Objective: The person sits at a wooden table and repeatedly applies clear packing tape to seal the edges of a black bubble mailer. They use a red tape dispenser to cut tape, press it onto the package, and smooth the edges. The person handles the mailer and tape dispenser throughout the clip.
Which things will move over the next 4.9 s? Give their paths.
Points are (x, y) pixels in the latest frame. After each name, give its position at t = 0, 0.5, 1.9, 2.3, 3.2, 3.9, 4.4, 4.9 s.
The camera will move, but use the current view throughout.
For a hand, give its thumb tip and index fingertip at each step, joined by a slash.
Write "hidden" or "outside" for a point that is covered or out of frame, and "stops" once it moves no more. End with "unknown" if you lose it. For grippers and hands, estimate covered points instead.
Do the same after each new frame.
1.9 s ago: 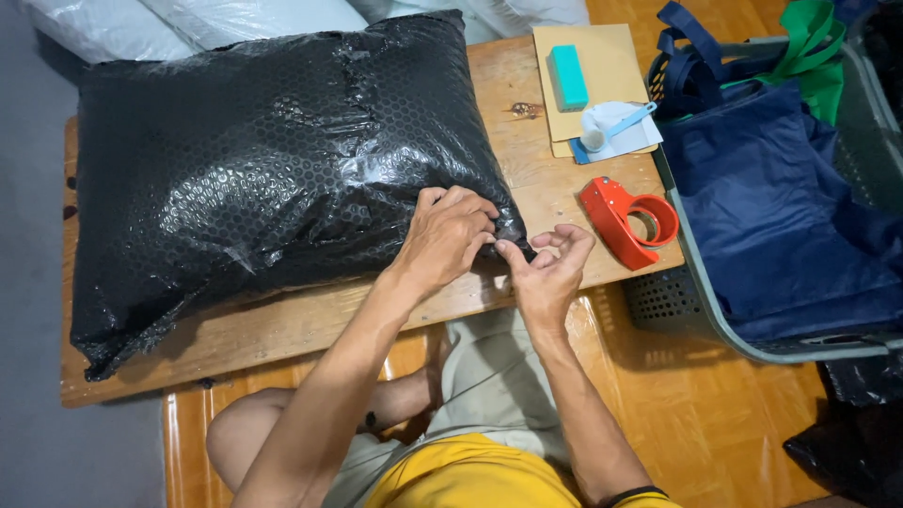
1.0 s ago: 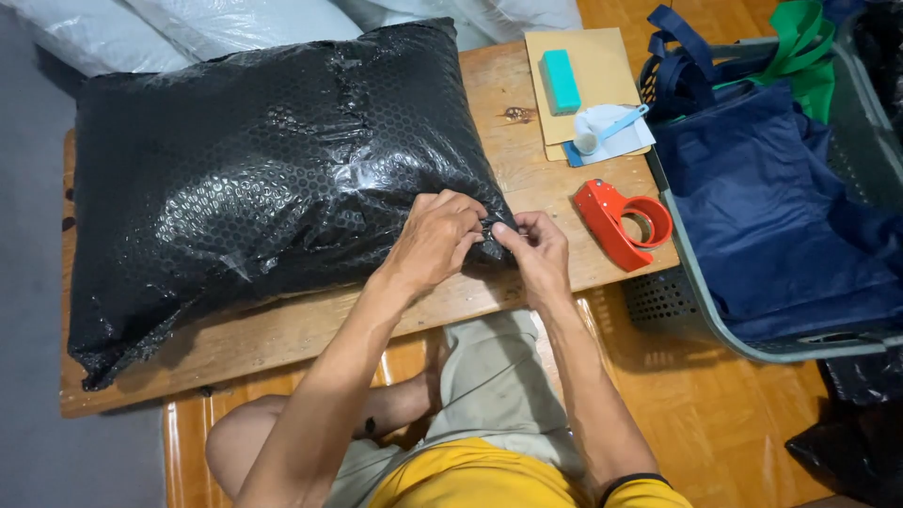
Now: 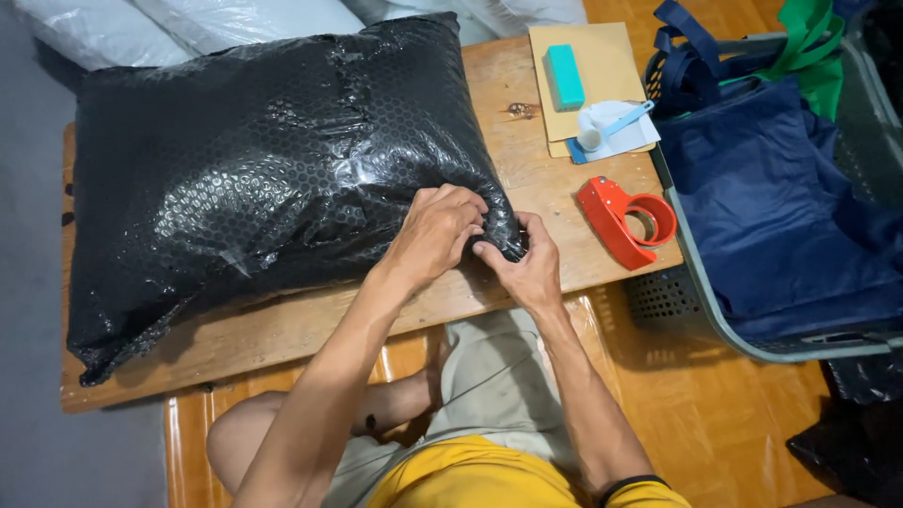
black bubble mailer: (282, 174) (282, 173) (300, 183) (293, 181) (270, 190) (291, 185) (289, 181) (282, 184)
left hand: (482, 229)/(475, 233) (486, 229)/(475, 231) (209, 364)/(193, 348) (229, 396)/(217, 393) (234, 399)/(225, 409) (203, 400)/(195, 402) (240, 404)/(201, 411) (224, 416)/(201, 412)
right hand: (477, 250)/(509, 220) (490, 256)/(501, 215) (519, 134)/(525, 109) (307, 349)/(284, 333) (216, 368)/(233, 349) (364, 359)/(348, 333) (253, 389)/(223, 362) (237, 391)/(208, 366)

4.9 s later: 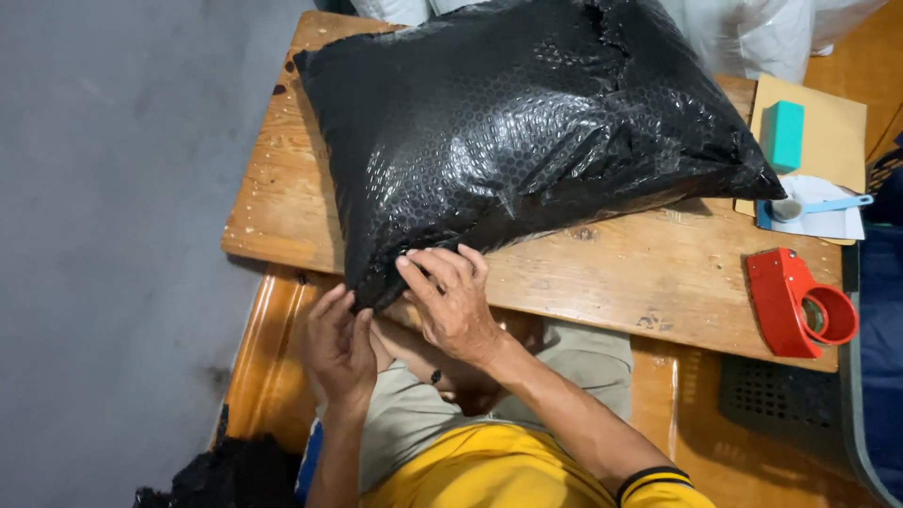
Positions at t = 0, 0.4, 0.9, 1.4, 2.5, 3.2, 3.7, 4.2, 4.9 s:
black bubble mailer: (516, 127) (515, 129) (512, 125) (511, 123) (513, 125) (489, 130) (482, 137) (510, 144) (510, 144)
red tape dispenser: (796, 302) (796, 302) (796, 302) (796, 302) (796, 302) (790, 288) (740, 314) (557, 379) (521, 391)
left hand: (366, 308)/(351, 296) (360, 316)/(341, 296) (357, 315)/(350, 296) (350, 317)/(346, 302) (349, 307)/(355, 287) (357, 294)/(341, 281) (346, 306)/(329, 293) (480, 328)/(505, 307) (502, 340)/(483, 320)
right hand: (401, 292)/(393, 259) (396, 321)/(409, 322) (398, 319)/(400, 327) (362, 294)/(375, 294) (422, 272)/(433, 232) (756, 266)/(798, 265) (747, 311)/(757, 323) (566, 392)/(558, 386) (512, 430)/(534, 412)

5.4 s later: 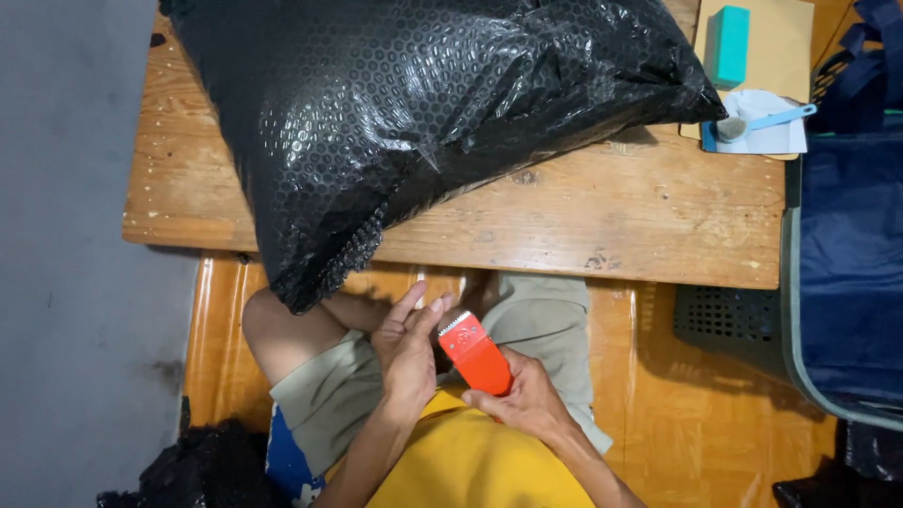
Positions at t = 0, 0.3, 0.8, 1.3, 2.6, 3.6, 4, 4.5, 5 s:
red tape dispenser: (476, 356) (478, 359) (475, 350) (479, 347) (507, 353) (705, 210) (707, 220) stops
piece of clear tape: hidden hidden hidden hidden hidden (513, 283) (509, 284) (491, 291) (479, 310)
left hand: (436, 302)/(420, 283) (440, 301)/(423, 280) (446, 306)/(424, 281) (448, 304)/(426, 277) (496, 325)/(502, 318) (399, 324)/(474, 261) (410, 349)/(472, 268) (427, 389)/(450, 277) (451, 404)/(427, 282)
right hand: (465, 395)/(481, 379) (469, 398)/(478, 378) (463, 386)/(483, 376) (463, 383)/(484, 375) (476, 374)/(487, 370) (662, 220)/(714, 226) (616, 258)/(626, 240) (500, 300)/(498, 291) (489, 317)/(490, 311)

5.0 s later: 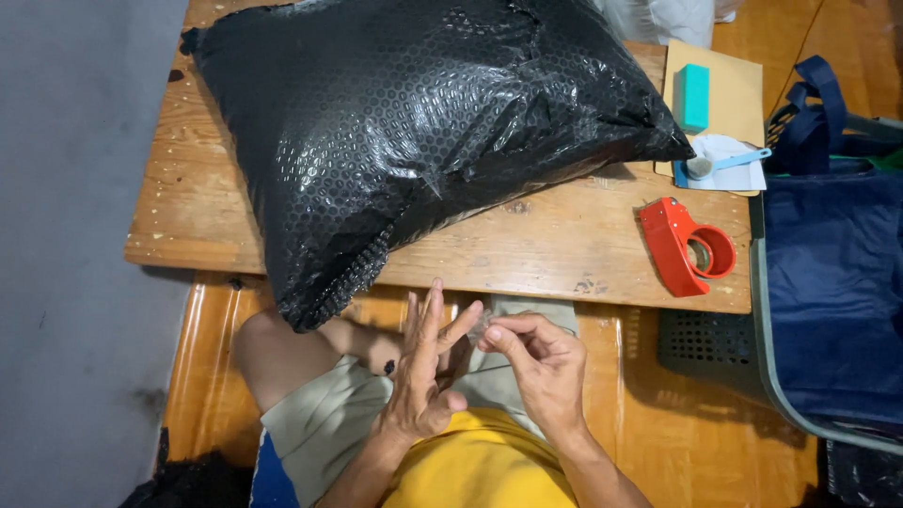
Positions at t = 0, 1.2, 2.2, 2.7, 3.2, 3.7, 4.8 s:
black bubble mailer: (418, 117) (427, 107) (401, 109) (389, 116) (363, 124) stops
piece of clear tape: (480, 326) (378, 336) (287, 276) (260, 287) (257, 299) (266, 290) (269, 294)
left hand: (458, 409)/(434, 296) (279, 286)/(266, 290) (276, 295)/(272, 295) (270, 297)/(268, 293) (277, 291)/(266, 292) (280, 289)/(274, 289) (276, 293)/(266, 290)
right hand: (488, 332)/(489, 327) (373, 344)/(372, 292) (289, 261)/(267, 208) (246, 282)/(208, 236) (235, 296)/(181, 255) (262, 295)/(219, 257) (265, 293)/(223, 240)

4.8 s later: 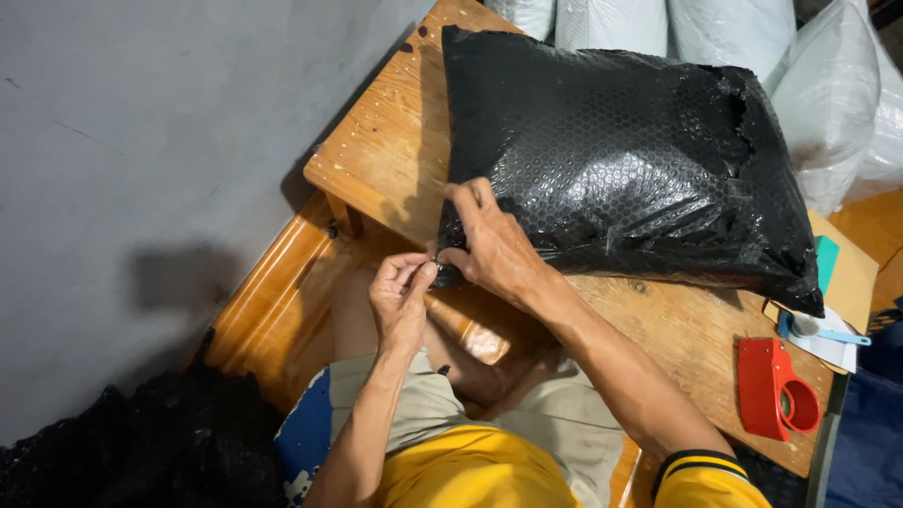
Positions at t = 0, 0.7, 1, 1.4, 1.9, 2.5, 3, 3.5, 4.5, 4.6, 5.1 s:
black bubble mailer: (618, 167) (624, 165) (625, 167) (624, 167) (621, 166) (634, 169) (630, 178) (643, 179) (658, 183) (655, 184) (617, 177)
left hand: (431, 263)/(421, 255) (435, 268)/(428, 247) (436, 268)/(430, 243) (434, 268)/(433, 247) (433, 268)/(430, 244) (457, 259)/(452, 242) (456, 257)/(449, 237) (658, 263)/(661, 238) (527, 343)/(520, 336) (443, 336)/(444, 346) (316, 236)/(307, 247)
right hand: (445, 260)/(442, 202) (442, 258)/(438, 243) (445, 262)/(435, 219) (443, 261)/(446, 238) (452, 263)/(446, 242) (512, 270)/(512, 235) (637, 261)/(658, 241) (666, 243)/(673, 240) (689, 248)/(700, 237) (745, 242)/(749, 234) (788, 221)/(804, 200)

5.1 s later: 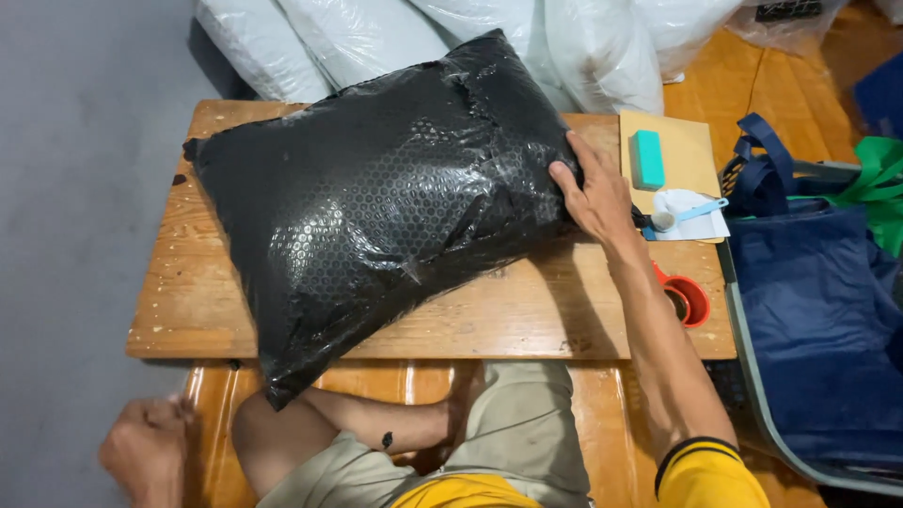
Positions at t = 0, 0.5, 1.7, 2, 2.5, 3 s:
left hand: (175, 400)/(173, 415) (187, 394)/(160, 388) (232, 241)/(184, 173) (265, 237)/(209, 159) (350, 235)/(304, 166) (299, 137)/(256, 126)
right hand: (558, 165)/(569, 134) (573, 199)/(579, 193) (633, 155)/(598, 133) (566, 166)/(574, 134) (472, 204)/(487, 145) (453, 109)/(484, 90)

